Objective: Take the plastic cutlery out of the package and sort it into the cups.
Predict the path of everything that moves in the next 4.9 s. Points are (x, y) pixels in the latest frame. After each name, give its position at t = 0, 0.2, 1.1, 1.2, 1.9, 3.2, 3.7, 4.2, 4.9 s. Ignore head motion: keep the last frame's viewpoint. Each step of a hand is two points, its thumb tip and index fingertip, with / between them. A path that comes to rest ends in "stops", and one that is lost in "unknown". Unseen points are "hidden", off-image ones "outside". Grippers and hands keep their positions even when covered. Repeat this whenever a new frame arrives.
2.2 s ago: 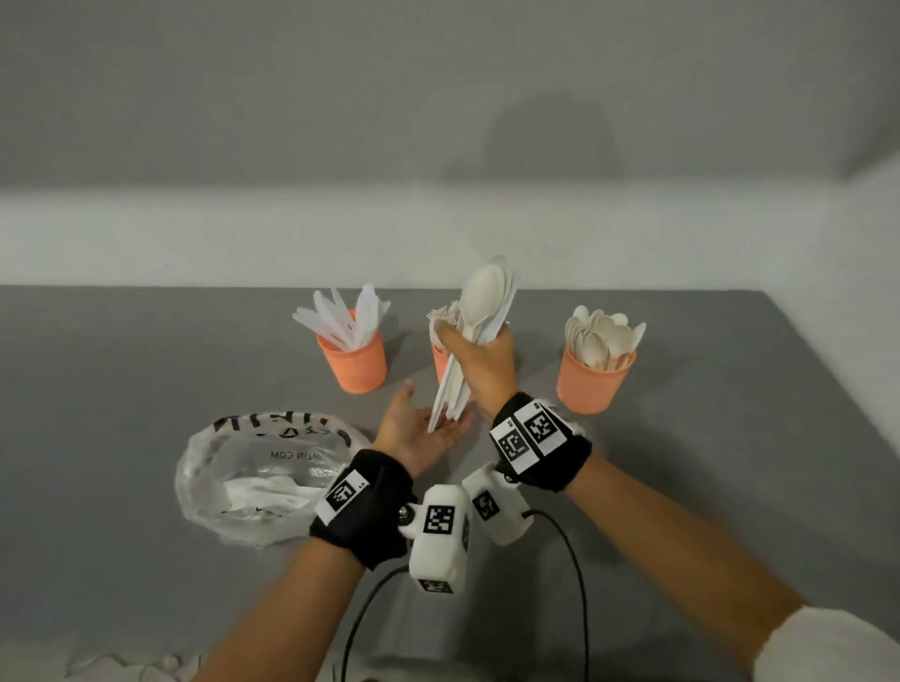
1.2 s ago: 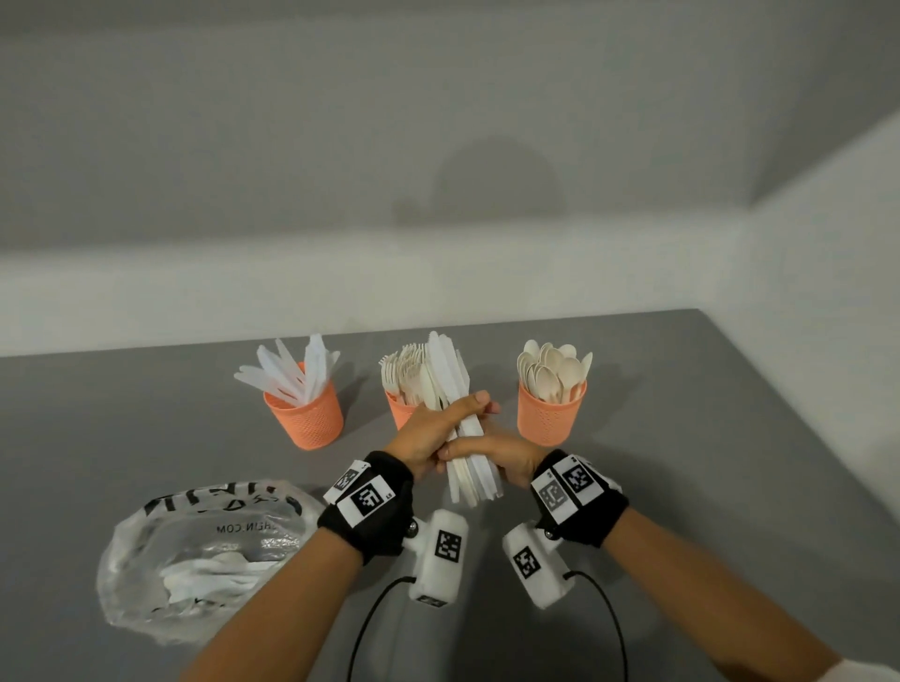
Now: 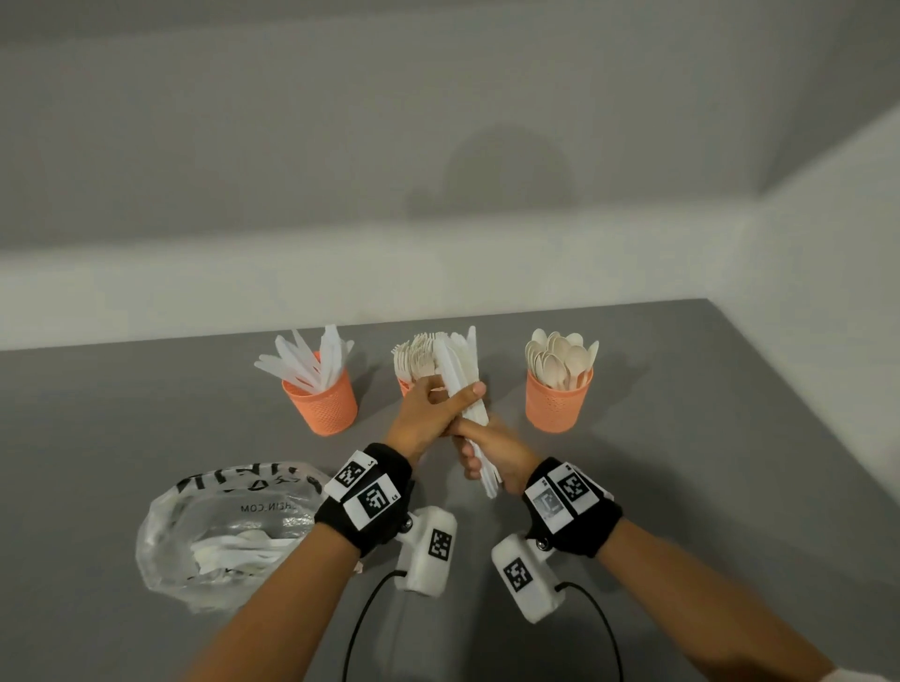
bunch of white plastic cutlery: (470, 406) (463, 409) (441, 406) (442, 405) (466, 415) (448, 403) (449, 399) (460, 397) (465, 413)
few white plastic knives: hidden hidden (425, 413) (420, 416) (379, 399) (302, 354) hidden hidden hidden
left hand: (479, 382)/(462, 380) (453, 386)/(442, 391) (426, 391)/(430, 405) (420, 392)/(430, 401) (383, 369)/(393, 379) (308, 330)/(300, 319) (309, 283)/(315, 284) (444, 340)/(442, 362) (446, 349)/(453, 367)
right hand: (444, 423)/(453, 435) (429, 419)/(440, 429) (425, 407)/(420, 418) (426, 402)/(416, 413) (444, 413)/(444, 430) (425, 405)/(430, 429) (427, 394)/(427, 418) (431, 401)/(434, 419) (456, 404)/(436, 431)

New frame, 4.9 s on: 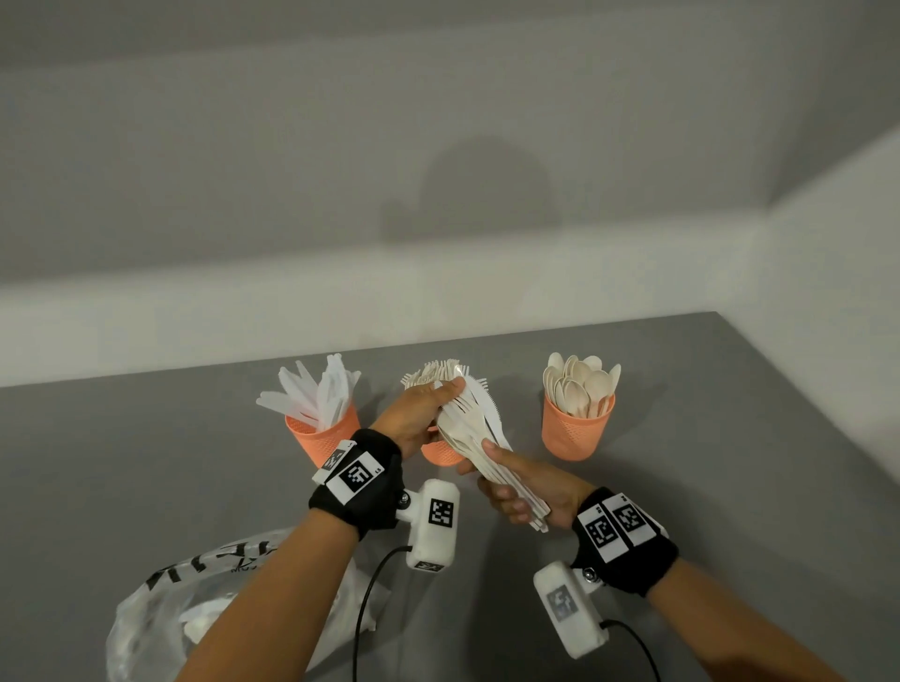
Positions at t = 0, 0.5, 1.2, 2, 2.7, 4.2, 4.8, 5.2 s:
bunch of white plastic cutlery: (488, 450) (495, 444) (503, 447) (498, 400) (464, 416) (479, 414) (504, 402) (515, 410)
pair of white plastic knives: hidden (469, 395) (399, 321) (456, 414) (247, 310) hidden hidden hidden
left hand: (464, 380)/(473, 399) (441, 349)/(460, 366) (363, 292)/(390, 296) (478, 378)/(472, 395) (243, 269)/(269, 293) (321, 355)/(290, 351) (457, 324)/(462, 349) (461, 360)/(486, 372)
right hand: (479, 440)/(458, 470) (489, 437)/(459, 452) (491, 445)/(489, 469) (498, 420)/(491, 414) (464, 390)/(446, 417) (467, 403)/(461, 426) (498, 379)/(483, 402) (508, 388)/(485, 409)

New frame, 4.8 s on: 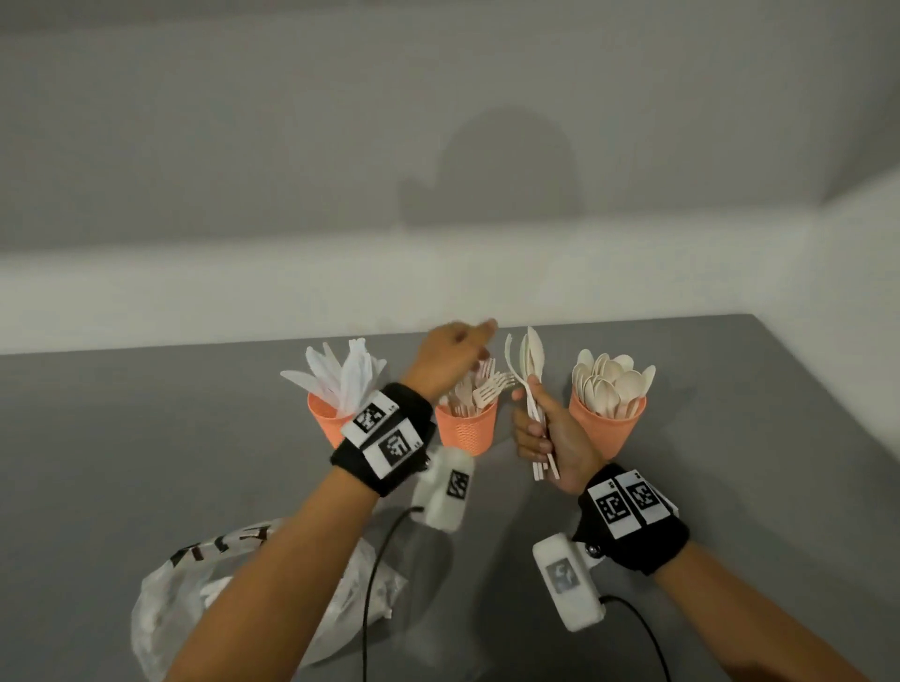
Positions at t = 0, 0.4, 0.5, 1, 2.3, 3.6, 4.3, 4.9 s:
bunch of white plastic cutlery: (534, 399) (545, 408) (549, 409) (534, 417) (603, 432) (614, 387) hidden hidden
white plastic fork: hidden (509, 391) (477, 372) (477, 390) (536, 405) (469, 376) hidden hidden
left hand: (490, 316)/(493, 343) (491, 354)/(516, 367) (464, 342)/(485, 341) (510, 383)/(510, 384) (561, 369)/(564, 381) (471, 376)/(474, 369) (501, 379)/(466, 344) (409, 312)/(373, 287)
right hand: (528, 375)/(513, 399) (538, 385)/(513, 405) (542, 388)/(517, 403) (536, 389)/(497, 407) (590, 404)/(571, 399) (619, 385)/(616, 354) (580, 362)/(590, 344) (447, 361)/(438, 355)

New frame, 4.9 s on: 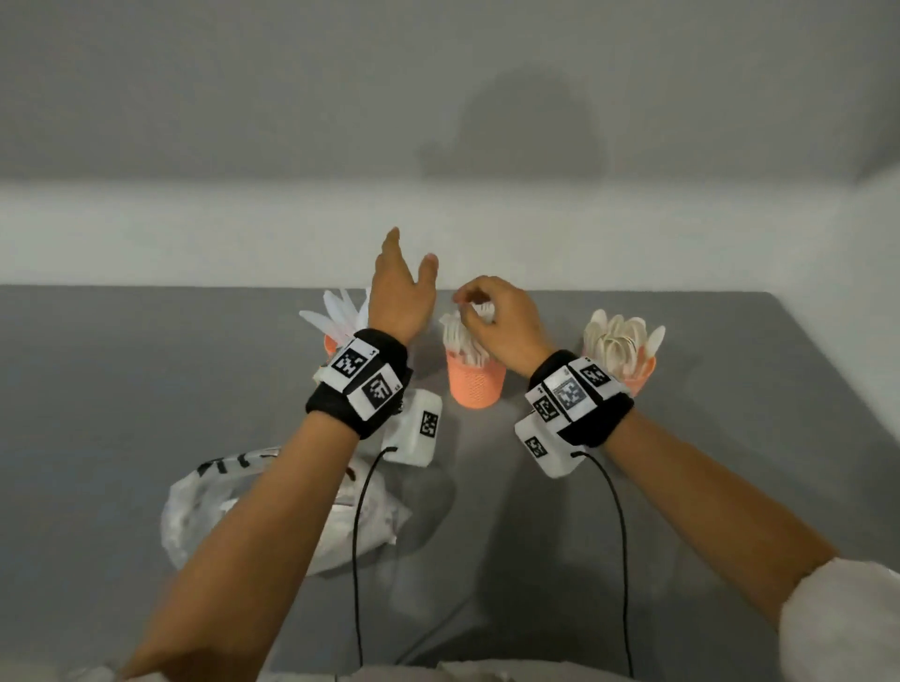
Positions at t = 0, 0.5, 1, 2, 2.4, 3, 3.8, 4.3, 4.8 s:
clear printed plastic bag: (267, 509) (308, 514) (316, 455) (315, 470) (308, 468) (295, 463) (276, 457) stops
second bunch of white plastic cutlery: hidden hidden hidden hidden (306, 475) (301, 440) (421, 329) (520, 277) (531, 293)
left hand: (430, 255)/(395, 229) (258, 411)/(263, 413) (241, 479)/(251, 433) (249, 482)/(247, 430) (253, 481)/(244, 433) (233, 460)/(226, 423) (283, 354)/(289, 345) (430, 327)/(469, 359) (499, 334)/(525, 341)
right hand: (463, 307)/(455, 301) (320, 500)/(311, 489) (376, 413)/(340, 400) (343, 497)/(326, 466) (327, 486)/(324, 458) (302, 467)/(302, 453) (400, 301)/(402, 316) (502, 248)/(503, 269) (502, 287)/(514, 278)

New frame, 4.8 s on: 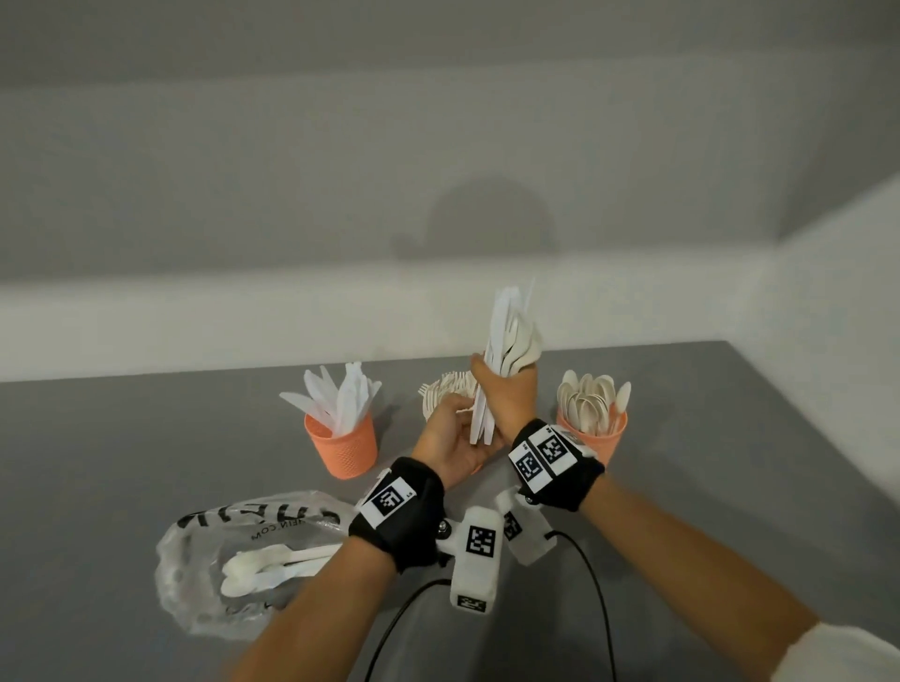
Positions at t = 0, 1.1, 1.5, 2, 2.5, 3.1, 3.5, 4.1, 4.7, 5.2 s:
second bunch of white plastic cutlery: (502, 361) (487, 392) (513, 392) (488, 412) (499, 421) (476, 420) (487, 419) (485, 423) (471, 424) (476, 421)
small bunch of white plastic knives: hidden hidden hidden (464, 402) (400, 387) (439, 401) (424, 417) (430, 410) (304, 316) (307, 370)
left hand: (476, 402)/(501, 408) (504, 433)/(502, 447) (492, 389)/(477, 408) (467, 383)/(468, 390) (428, 343)/(422, 365) (484, 378)/(471, 377) (458, 372)/(456, 394) (461, 379)/(459, 391) (325, 288)/(317, 306) (321, 337)/(321, 362)
right hand: (475, 357)/(485, 348) (455, 400)/(470, 416) (482, 390)/(480, 389) (463, 401)/(456, 424) (472, 405)/(473, 434) (457, 426)/(454, 428) (475, 390)/(461, 420) (468, 398)/(454, 424) (444, 399)/(434, 423) (451, 406)/(448, 423)

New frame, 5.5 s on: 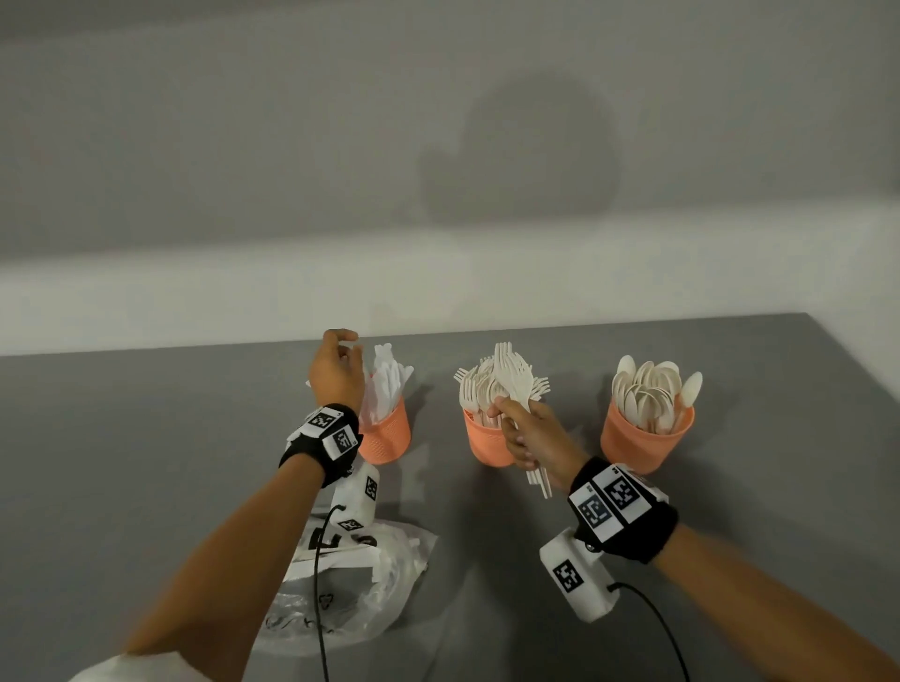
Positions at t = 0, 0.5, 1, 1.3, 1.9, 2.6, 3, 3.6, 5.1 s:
clear printed plastic bag: (335, 579) (335, 579) (335, 579) (335, 579) (335, 579) (335, 579) (335, 579) (323, 576) (326, 545)
second bunch of white plastic cutlery: (523, 416) (523, 420) (549, 393) (553, 395) (528, 404) (527, 417) (547, 343) (516, 380) hidden
left hand: (354, 345)/(353, 339) (381, 333)/(341, 326) (546, 369)/(524, 402) (539, 380)/(546, 408) (540, 369)/(549, 395) (526, 365)/(544, 383) (372, 377)/(383, 368) (256, 545)/(231, 537) (240, 535)/(252, 515)
right hand: (496, 404)/(495, 417) (499, 402)/(494, 417) (545, 385)/(534, 397) (552, 393)/(535, 393) (560, 401)/(543, 388) (520, 394)/(509, 367) (553, 327)/(552, 325) (514, 362)/(518, 362) (480, 376)/(478, 339)

